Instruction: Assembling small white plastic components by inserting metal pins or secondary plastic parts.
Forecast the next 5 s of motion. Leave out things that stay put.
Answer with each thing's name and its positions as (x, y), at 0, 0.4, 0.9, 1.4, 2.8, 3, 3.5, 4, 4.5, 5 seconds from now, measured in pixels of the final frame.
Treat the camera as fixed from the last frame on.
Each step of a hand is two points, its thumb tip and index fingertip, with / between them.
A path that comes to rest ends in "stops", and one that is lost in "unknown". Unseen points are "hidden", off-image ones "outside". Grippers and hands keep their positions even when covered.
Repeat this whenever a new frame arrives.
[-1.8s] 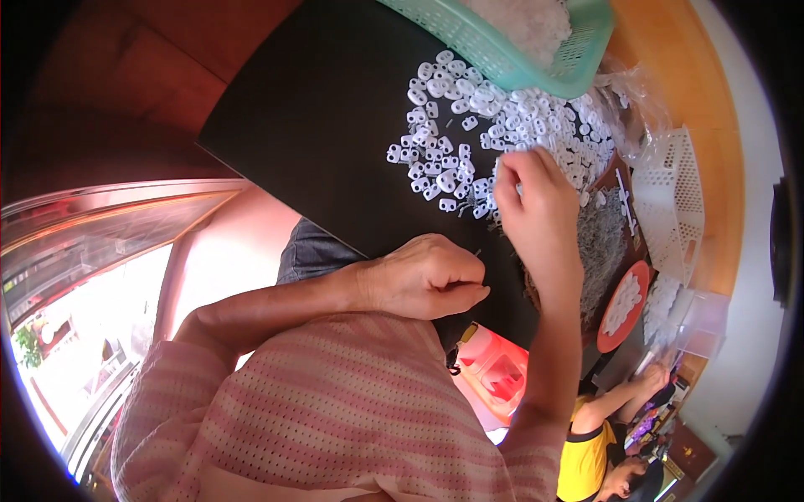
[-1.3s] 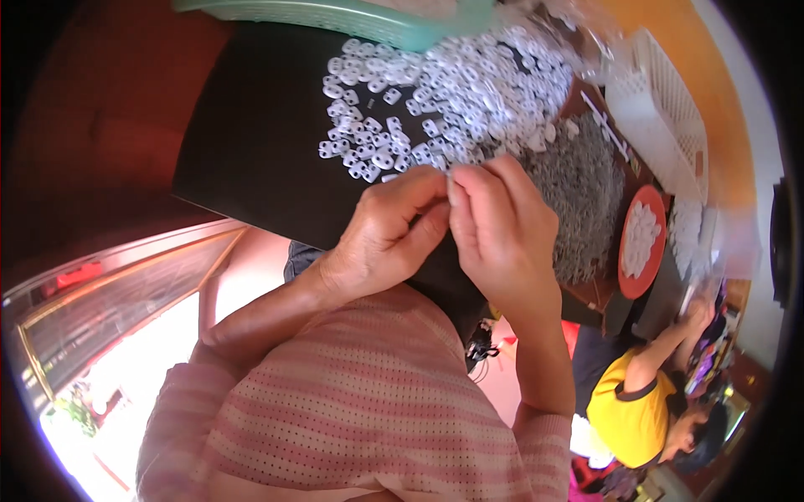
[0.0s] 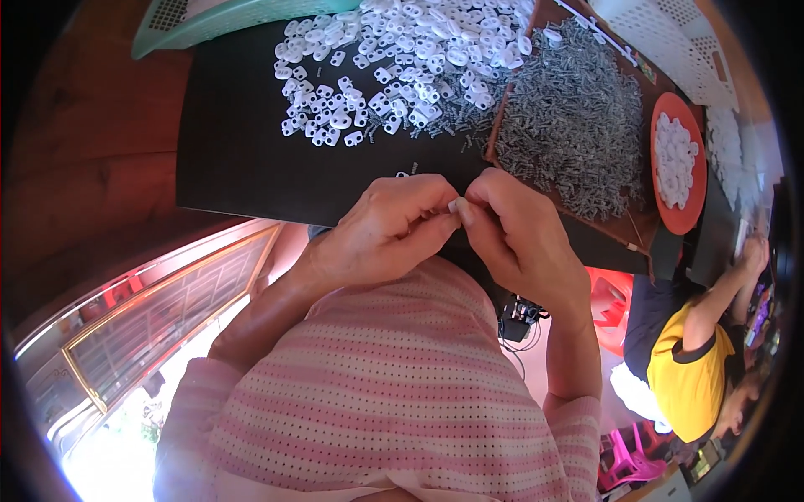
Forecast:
white two-hole plastic insert: (454, 206) (463, 197) (469, 201) (467, 201) (463, 194) (462, 182) (458, 176) (447, 178) stops
left hand: (448, 221)/(443, 220) (451, 191)/(451, 213) (458, 196)/(453, 213) (453, 196)/(454, 211) (452, 191)/(453, 206) (454, 182)/(458, 198) (448, 176)/(459, 193) (435, 173)/(449, 191) (431, 168)/(448, 187) (434, 168)/(447, 194)
right hand: (465, 213)/(479, 208) (563, 124)/(571, 116) (570, 110)/(578, 104) (555, 111)/(563, 107) (556, 103)/(573, 117) (512, 136)/(532, 146) (469, 159)/(479, 156) (449, 161)/(462, 164) (457, 159)/(466, 156) (450, 161)/(464, 160)

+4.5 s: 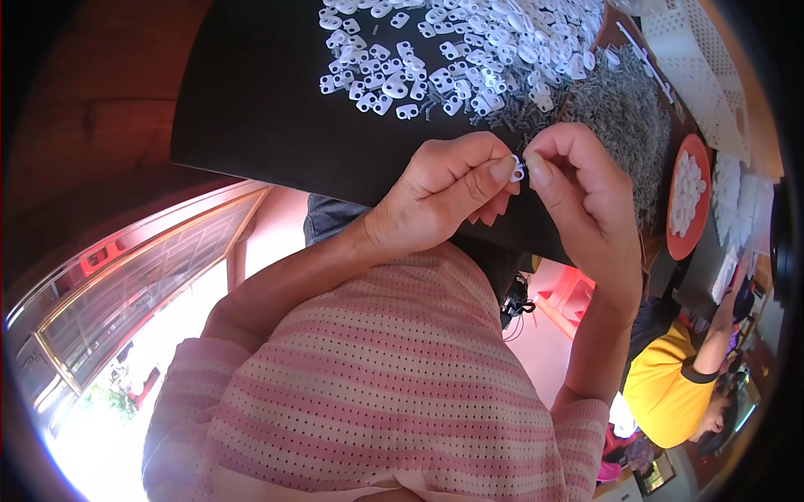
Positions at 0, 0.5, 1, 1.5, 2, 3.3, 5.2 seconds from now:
white two-hole plastic insert: (516, 168) (520, 173) (482, 164) (483, 170) (480, 170) (477, 164) (470, 151)
white oval plastic shell: hidden hidden hidden hidden hidden outside (480, 138)
left hand: (506, 163)/(512, 185) (512, 165)/(512, 193) (472, 164)/(473, 185) (476, 177)/(473, 180) (471, 169)/(471, 180) (465, 166)/(470, 181) (454, 140)/(461, 174)
right hand: (536, 161)/(542, 159) (526, 161)/(537, 162) outside (450, 17)/outside (455, 17)/(437, 6) (407, 2)/outside (466, 154)/(484, 127)

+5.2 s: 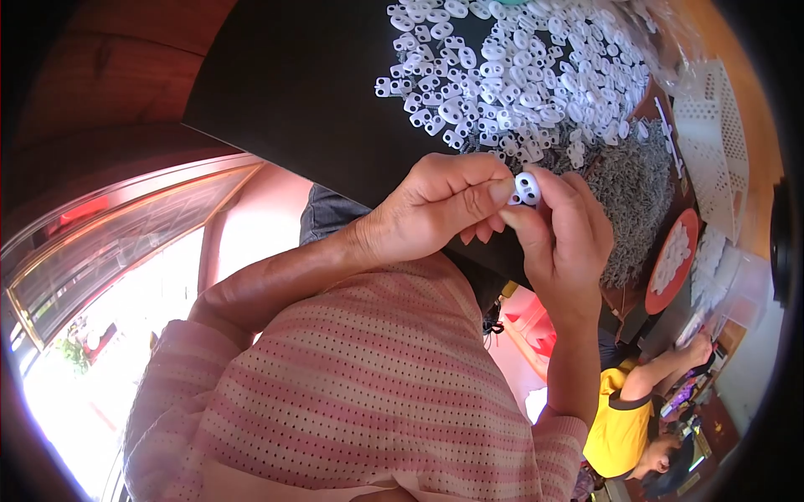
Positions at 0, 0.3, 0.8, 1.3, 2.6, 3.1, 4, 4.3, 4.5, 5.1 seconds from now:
white oval plastic shell: (528, 188) (520, 189) (524, 207) (536, 193) hidden hidden (647, 211) hidden hidden hidden
left hand: (504, 183)/(499, 215) (499, 176)/(502, 205) (518, 181)/(521, 200) (534, 178)/(530, 192) (536, 169)/(530, 196) (536, 172)/(531, 190) (533, 92)/(556, 120) (518, 82)/(544, 109) (500, 74)/(534, 103) (394, 39)/(490, 76)
right hand: (511, 199)/(534, 180) (502, 205)/(529, 169) (517, 218)/(537, 190) (523, 202)/(547, 174) (516, 185)/(548, 189) (508, 183)/(545, 191) (655, 215)/(640, 207) (687, 268)/(675, 269) (683, 261)/(673, 265) (494, 149)/(491, 123)

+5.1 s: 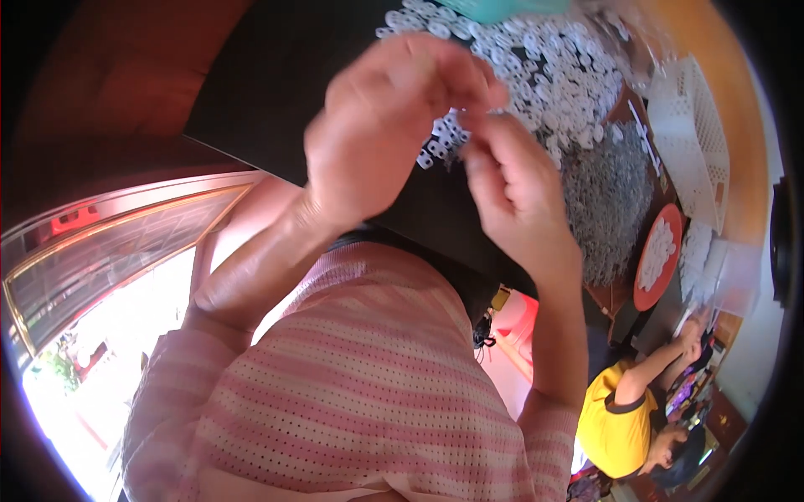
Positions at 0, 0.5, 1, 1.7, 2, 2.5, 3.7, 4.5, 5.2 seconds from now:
white two-hole plastic insert: hidden hidden hidden hidden hidden hidden (501, 160) (515, 211) hidden
left hand: (387, 57)/(466, 86) (484, 251)/(447, 244) (487, 250)/(451, 245) (487, 249)/(449, 244) (486, 247)/(448, 242) (488, 249)/(448, 243) (473, 172)/(484, 154) (507, 200)/(502, 219) (506, 239)/(502, 237)
right hand: (475, 155)/(471, 131) (419, 43)/(390, 23) (484, 93)/(458, 64) (426, 74)/(426, 70) (440, 66)/(440, 59) (433, 80)/(423, 70) (502, 168)/(505, 168) (518, 219)/(527, 220) (526, 216)/(534, 219)

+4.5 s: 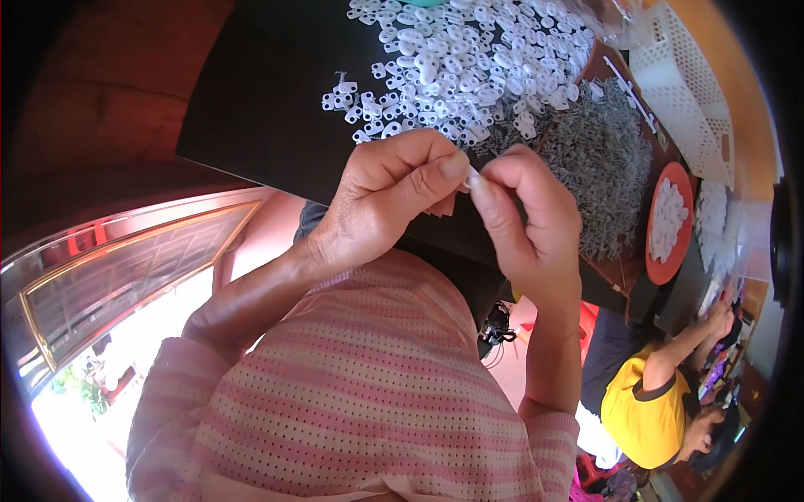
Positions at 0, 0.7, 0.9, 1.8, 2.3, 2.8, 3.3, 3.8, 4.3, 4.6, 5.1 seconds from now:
white two-hole plastic insert: (471, 177) hidden hidden (469, 210) (397, 205) (402, 191) (461, 222) (472, 213) stops
left hand: (457, 165)/(460, 188) (467, 209)/(466, 209) (463, 216)/(459, 212) (463, 223)/(453, 225) (376, 200)/(380, 219) (389, 195)/(394, 203) (453, 231)/(447, 227) (467, 214)/(455, 228) (461, 210)/(456, 226) (464, 210)/(459, 223) (456, 213)/(453, 227)
right hand: (475, 184)/(486, 185) (482, 180)/(493, 182) (469, 187)/(485, 190) (477, 199)/(476, 191) (439, 207)/(436, 189) (425, 122)/(420, 109) (461, 206)/(472, 205) (594, 160)/(598, 151) (598, 157)/(606, 159) (587, 148)/(595, 148) (604, 156)/(613, 161)

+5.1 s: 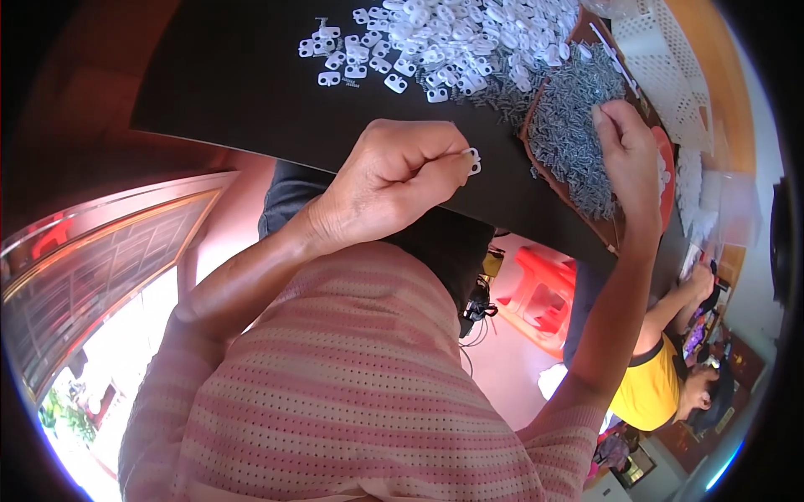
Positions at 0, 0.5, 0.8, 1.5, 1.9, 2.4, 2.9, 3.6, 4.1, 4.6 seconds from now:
white two-hole plastic insert: (472, 161) (470, 161) (476, 143) (470, 141) (463, 135) (464, 139) (401, 142) (406, 150) stops
small metal spring: hidden hidden hidden (485, 136) (485, 136) (486, 135) (416, 136) (422, 143) stops
left hand: (460, 163)/(455, 179) (458, 160)/(453, 178) (468, 144)/(467, 166) (465, 139)/(470, 165) (458, 136)/(463, 163) (454, 149)/(456, 159) (385, 150)/(391, 157) (393, 159)/(393, 160) stops
right hand: (597, 114)/(604, 119) (598, 112)/(601, 116) (545, 125)/(553, 129) (489, 123)/(503, 130) (477, 122)/(486, 132) (497, 112)/(491, 123) (396, 66)/(384, 60) (388, 42)/(373, 33) (434, 7)/outside (415, 38)/(411, 22)

